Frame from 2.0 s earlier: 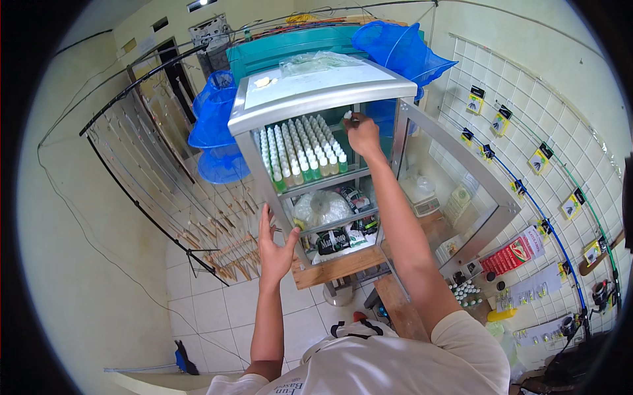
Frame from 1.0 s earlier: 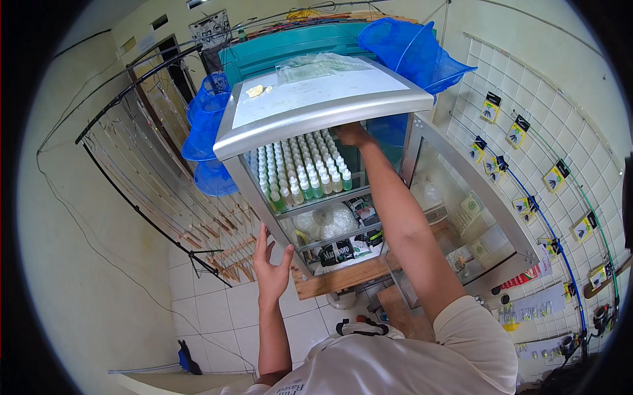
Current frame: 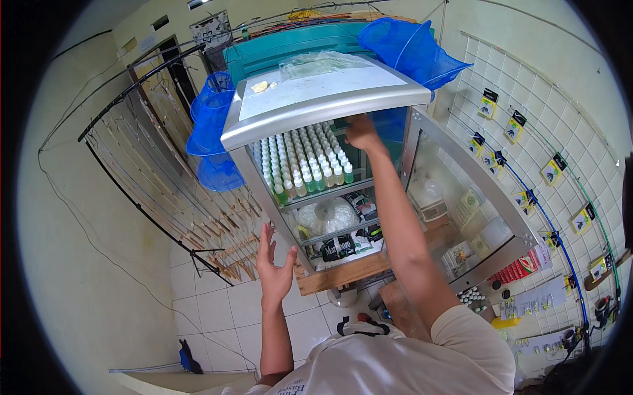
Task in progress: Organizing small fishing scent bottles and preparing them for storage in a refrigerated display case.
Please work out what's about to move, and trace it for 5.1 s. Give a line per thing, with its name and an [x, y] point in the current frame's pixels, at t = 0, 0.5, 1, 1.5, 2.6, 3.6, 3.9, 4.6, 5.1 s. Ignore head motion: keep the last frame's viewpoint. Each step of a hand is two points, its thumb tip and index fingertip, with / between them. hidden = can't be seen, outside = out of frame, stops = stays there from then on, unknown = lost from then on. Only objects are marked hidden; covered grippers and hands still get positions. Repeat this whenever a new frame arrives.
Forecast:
aluminium-framed glass cabinet door: [463, 205] [463, 205] [450, 213] [403, 217] [338, 200] stops
left hand: [291, 250]/[264, 224] [328, 297]/[323, 281] [371, 329]/[375, 319] [356, 319]/[356, 308] [328, 301]/[317, 278] [439, 340]/[443, 328] [464, 331]/[467, 319] [462, 313]/[465, 308] [473, 312]/[476, 310]
right hand: [346, 138]/[344, 118] [404, 281]/[401, 269] [479, 275]/[472, 265] [400, 299]/[394, 287] [344, 293]/[338, 280] [451, 335]/[448, 329] [468, 331]/[468, 327] [468, 315]/[469, 311] [469, 320]/[474, 314]

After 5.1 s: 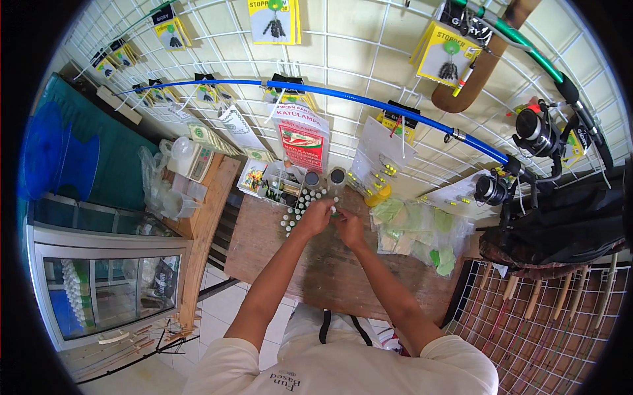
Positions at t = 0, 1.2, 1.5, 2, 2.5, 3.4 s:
aluminium-framed glass cabinet door: [114, 288] [114, 288] [114, 288] [106, 280] [109, 287] [136, 215]
small white-capped green scent bottle: [333, 210] [230, 308] [199, 334] [184, 363] [186, 361] [182, 353]
left hand: [329, 211]/[333, 204] [239, 310]/[232, 299] [208, 334]/[199, 325] [192, 361]/[184, 356] [194, 359]/[185, 354] [192, 352]/[182, 346]
right hand: [336, 219]/[337, 209] [243, 307]/[239, 297] [209, 311]/[201, 304] [133, 327]/[122, 316] [143, 331]/[136, 323] [215, 252]/[213, 244]

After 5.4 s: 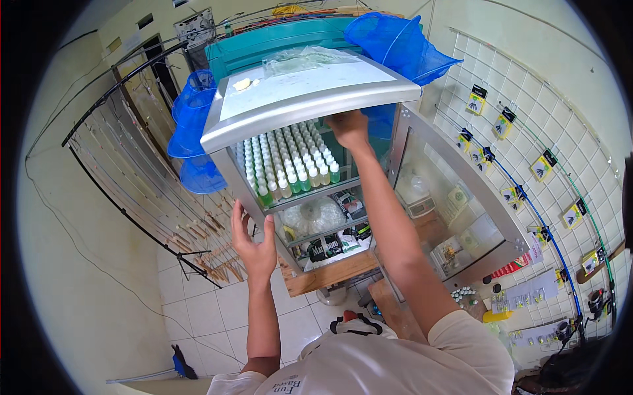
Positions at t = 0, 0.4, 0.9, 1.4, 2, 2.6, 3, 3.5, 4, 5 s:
aluminium-framed glass cabinet door: [457, 202] [457, 202] [457, 202] [457, 202] [443, 208] [397, 208] [339, 202] [325, 193] [316, 197] [316, 197]
left hand: [266, 218]/[240, 201] [257, 215]/[238, 199] [257, 217]/[239, 199] [271, 246]/[256, 228] [340, 319]/[338, 307] [357, 326]/[358, 316] [318, 292]/[312, 277] [301, 270]/[290, 252] [335, 320]/[334, 312] [431, 336]/[433, 329]
right hand: [326, 118]/[331, 114] [317, 121]/[320, 103] [322, 119]/[323, 106] [351, 179]/[348, 168] [468, 288]/[471, 270] [407, 295]/[394, 285] [330, 275]/[321, 265] [304, 259]/[300, 243] [363, 312]/[356, 308] [445, 329]/[445, 325]

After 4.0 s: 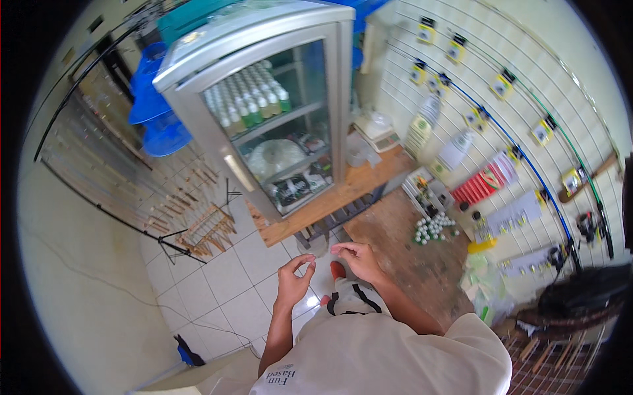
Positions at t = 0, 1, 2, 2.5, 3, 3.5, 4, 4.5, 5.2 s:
aluminium-framed glass cabinet door: [272, 133] [272, 133] [272, 133] [272, 133] [272, 133] [272, 133] [286, 132] [294, 140] [394, 128]
small white-capped green scent bottle: hidden [445, 238] [435, 243] [431, 262] [393, 262] [322, 260] [286, 275] [288, 270] [305, 266]
left hand: [313, 264]/[311, 256] [417, 272]/[418, 265] [424, 253]/[426, 244] [420, 266]/[423, 259] [386, 270]/[385, 260] [326, 268]/[320, 259] [293, 280]/[284, 271] [295, 275]/[286, 267] [310, 272]/[301, 263]
right hand: [341, 252]/[333, 249] [431, 265]/[430, 261] [430, 248]/[432, 242] [425, 266]/[426, 263] [388, 265]/[390, 263] [326, 235]/[323, 226] [252, 191]/[253, 170] [274, 212]/[276, 197] [421, 195]/[422, 188]

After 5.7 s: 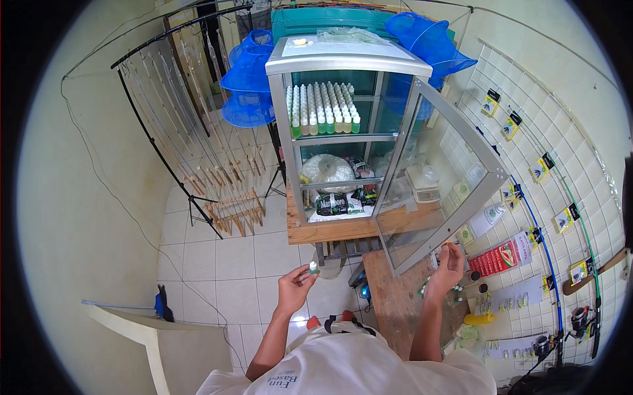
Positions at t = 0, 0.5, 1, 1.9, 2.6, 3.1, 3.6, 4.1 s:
aluminium-framed glass cabinet door: [437, 181] [437, 181] [437, 181] [437, 181] [437, 181] [437, 181] [445, 187] [393, 167]
small white-capped green scent bottle: [314, 269] [323, 267] [350, 212] [359, 100] [354, 95] hidden hidden hidden
left hand: [315, 277]/[311, 267] [323, 275]/[320, 264] [316, 244]/[311, 229] [291, 172]/[279, 155] [291, 179]/[281, 163] [326, 227]/[323, 212] [354, 272]/[356, 258] [350, 266]/[352, 249]
right hand: [446, 248]/[448, 244] [327, 274]/[332, 262] [349, 219]/[354, 210] [356, 104]/[359, 101] [372, 108]/[372, 101] [407, 226]/[407, 219] [456, 249]/[448, 237] [380, 247]/[371, 234]

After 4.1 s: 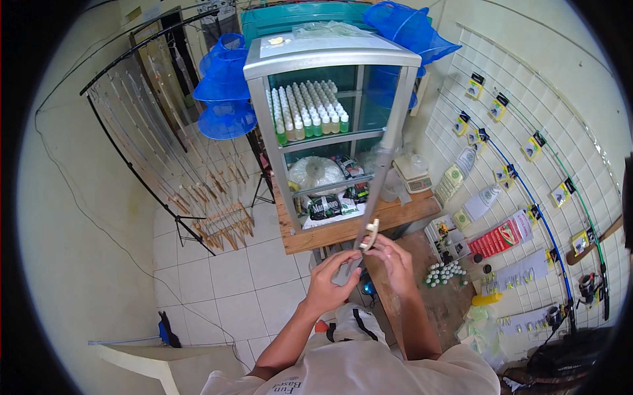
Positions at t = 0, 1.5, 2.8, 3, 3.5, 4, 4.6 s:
aluminium-framed glass cabinet door: [388, 163] [333, 152] stops
small white-capped green scent bottle: [464, 283] [464, 283] [464, 283] [464, 283] [464, 283] [464, 285] [461, 304]
left hand: [358, 272]/[358, 254] [318, 255]/[308, 235] [426, 313]/[428, 303] [438, 316]/[442, 306] [441, 296]/[445, 283] [448, 292]/[454, 285] [441, 309]/[446, 303]
right hand: [386, 247]/[373, 235] [346, 250]/[337, 246] [430, 311]/[427, 306] [441, 314]/[441, 310] [447, 299]/[449, 296] [451, 291]/[455, 286] [444, 310]/[448, 306]

